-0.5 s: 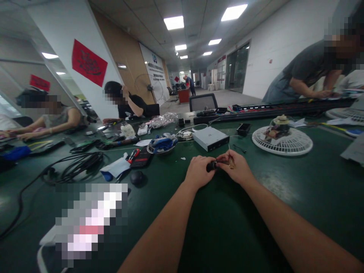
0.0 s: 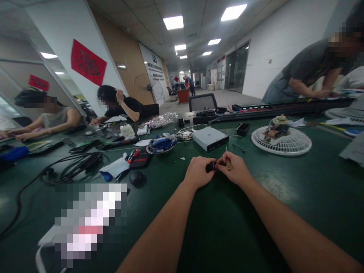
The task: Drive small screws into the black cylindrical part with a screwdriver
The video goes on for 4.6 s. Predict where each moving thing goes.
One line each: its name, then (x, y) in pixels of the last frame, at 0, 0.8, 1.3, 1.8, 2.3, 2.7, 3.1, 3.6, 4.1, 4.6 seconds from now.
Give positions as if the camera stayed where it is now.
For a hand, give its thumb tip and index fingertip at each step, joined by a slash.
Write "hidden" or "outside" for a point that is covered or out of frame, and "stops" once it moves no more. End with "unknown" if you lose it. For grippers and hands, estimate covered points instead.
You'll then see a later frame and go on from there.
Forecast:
black cylindrical part: (210, 167) (205, 161) (207, 163) (203, 160) (206, 163) (209, 166) (209, 167) (208, 162) (205, 162) (205, 161)
small red-handled screwdriver: (226, 162) (221, 159) (222, 160) (228, 155) (227, 158) (229, 157) (229, 158) (225, 154) (223, 160) (222, 160)
small round metal cap: hidden (208, 160) (214, 164) (213, 169) (217, 163) (214, 164) (214, 165) (211, 161) (207, 162) (207, 161)
left hand: (215, 171)/(217, 162) (209, 165)/(208, 159) (212, 167)/(211, 160) (207, 163)/(205, 157) (210, 166)/(209, 159) (215, 169)/(215, 162) (215, 170)/(217, 164) (212, 166)/(213, 160) (207, 163)/(207, 159) (207, 163)/(208, 159)
right hand: (217, 166)/(225, 164) (223, 155)/(221, 157) (220, 157)/(222, 160) (223, 152)/(221, 158) (220, 166)/(223, 162) (217, 164)/(225, 160) (216, 165)/(225, 159) (221, 154)/(219, 156) (226, 151)/(221, 158) (225, 151)/(221, 160)

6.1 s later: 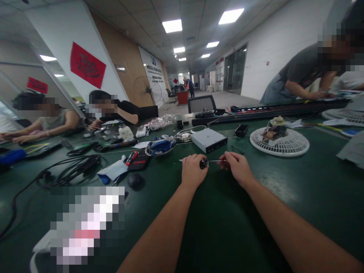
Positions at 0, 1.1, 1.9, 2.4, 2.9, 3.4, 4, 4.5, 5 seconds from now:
small round metal cap: (206, 163) (206, 163) (207, 164) (209, 166) (208, 165) (210, 166) (208, 164) (215, 171) (215, 171)
left hand: (206, 166)/(206, 160) (207, 166)/(208, 159) (208, 166)/(209, 160) (209, 168)/(210, 162) (209, 168)/(210, 162) (210, 168)/(211, 163) (209, 167)/(209, 162) (209, 167)/(209, 161) (204, 159)/(202, 154)
right hand: (223, 152)/(220, 160) (224, 152)/(221, 160) (225, 152)/(223, 161) (226, 152)/(224, 161) (226, 151)/(225, 160) (227, 151)/(226, 160) (225, 152)/(224, 161) (224, 152)/(223, 162) (218, 158)/(219, 160)

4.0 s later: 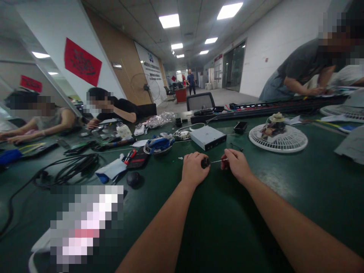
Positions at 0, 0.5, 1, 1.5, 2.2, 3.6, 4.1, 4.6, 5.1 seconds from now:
black cylindrical part: (205, 162) (204, 162) (199, 157) (200, 158) (207, 163) (206, 162) (207, 164) (203, 159) (201, 158)
small red-handled screwdriver: (222, 160) (222, 161) (221, 154) (223, 154) (223, 153) (222, 153) (221, 155) (221, 150) (218, 156)
small round metal cap: (207, 162) (214, 168) (214, 168) (214, 166) (213, 162) (211, 161) (212, 163) (206, 158) (204, 157)
left hand: (208, 164)/(208, 159) (208, 165)/(208, 159) (204, 157)/(201, 152) (201, 162)/(201, 152) (209, 167)/(212, 160) (208, 166)/(211, 160) (209, 167)/(213, 161) (203, 163)/(204, 156) (201, 161)/(202, 155)
right hand: (224, 149)/(223, 159) (223, 149)/(222, 159) (217, 155)/(218, 157) (214, 163)/(218, 157) (214, 162)/(218, 157) (214, 163)/(218, 156) (212, 164)/(216, 158) (222, 151)/(219, 151) (222, 157)/(221, 156)

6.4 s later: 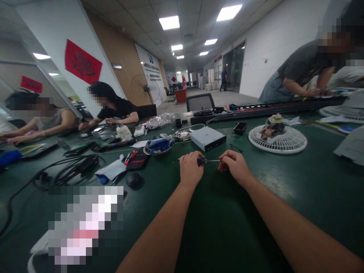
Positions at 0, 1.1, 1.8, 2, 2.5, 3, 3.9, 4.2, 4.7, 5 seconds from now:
small red-handled screwdriver: (218, 160) (217, 160) (222, 152) (217, 159) (221, 154) (219, 156) (216, 161) stops
small round metal cap: (204, 160) (205, 161) (218, 164) (217, 163) (213, 161) (209, 160) (202, 159) stops
left hand: (200, 163)/(203, 159) (201, 163)/(203, 159) (200, 162)/(201, 157) (201, 163)/(203, 158) (209, 166)/(212, 159) (209, 167)/(214, 161) (198, 161)/(200, 157) (198, 163)/(202, 158) stops
right hand: (221, 159)/(221, 159) (220, 159)/(219, 158) (219, 156)/(216, 155) (217, 165)/(214, 164) (216, 161)/(217, 159) (213, 164)/(216, 163) (220, 162)/(218, 161) stops

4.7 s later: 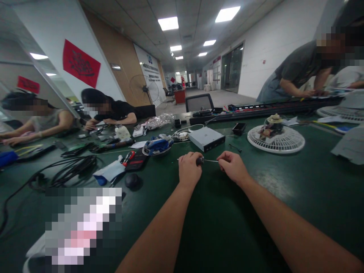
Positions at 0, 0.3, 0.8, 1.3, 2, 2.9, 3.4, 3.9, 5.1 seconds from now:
black cylindrical part: (200, 162) (199, 161) (200, 161) (200, 161) (203, 162) (206, 164) (207, 164) (207, 165) (201, 160)
small red-handled screwdriver: (216, 162) (216, 160) (217, 160) (216, 162) (218, 155) (222, 154) (230, 151) (229, 151) (223, 150)
small round metal cap: (202, 161) (202, 160) (203, 160) (203, 161) (210, 159) (211, 161) (212, 161) (212, 163) (204, 159)
left hand: (197, 163)/(203, 158) (197, 164)/(203, 158) (199, 164)/(203, 158) (199, 164)/(204, 159) (204, 166)/(206, 160) (207, 168)/(209, 162) (209, 167)/(212, 161) (210, 169)/(213, 161) (201, 164)/(203, 157)
right hand: (220, 162)/(218, 162) (221, 162)/(219, 161) (220, 161)/(219, 161) (220, 162)/(218, 163) (218, 157)/(217, 156) (217, 164)/(219, 160) (215, 161)/(227, 156) (214, 163)/(226, 158) (220, 154)/(217, 159)

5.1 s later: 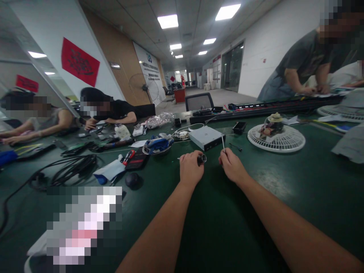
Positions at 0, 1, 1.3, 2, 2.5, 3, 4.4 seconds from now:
small red-handled screwdriver: (224, 149) (215, 158) (216, 161) (218, 159) (216, 163) (219, 160) (222, 153)
small round metal cap: (204, 159) (201, 159) (202, 159) (203, 159) (202, 160) (208, 175) (210, 164)
left hand: (201, 163)/(204, 156) (195, 162)/(199, 157) (196, 162)/(200, 158) (198, 162)/(202, 159) (197, 163)/(203, 159) (199, 163)/(203, 158) (208, 167)/(212, 162)
right hand: (220, 153)/(217, 158) (215, 161)/(213, 161) (214, 161)/(214, 162) (217, 161)/(216, 162) (216, 162)/(215, 164) (218, 159)/(218, 160) (213, 163)/(218, 163)

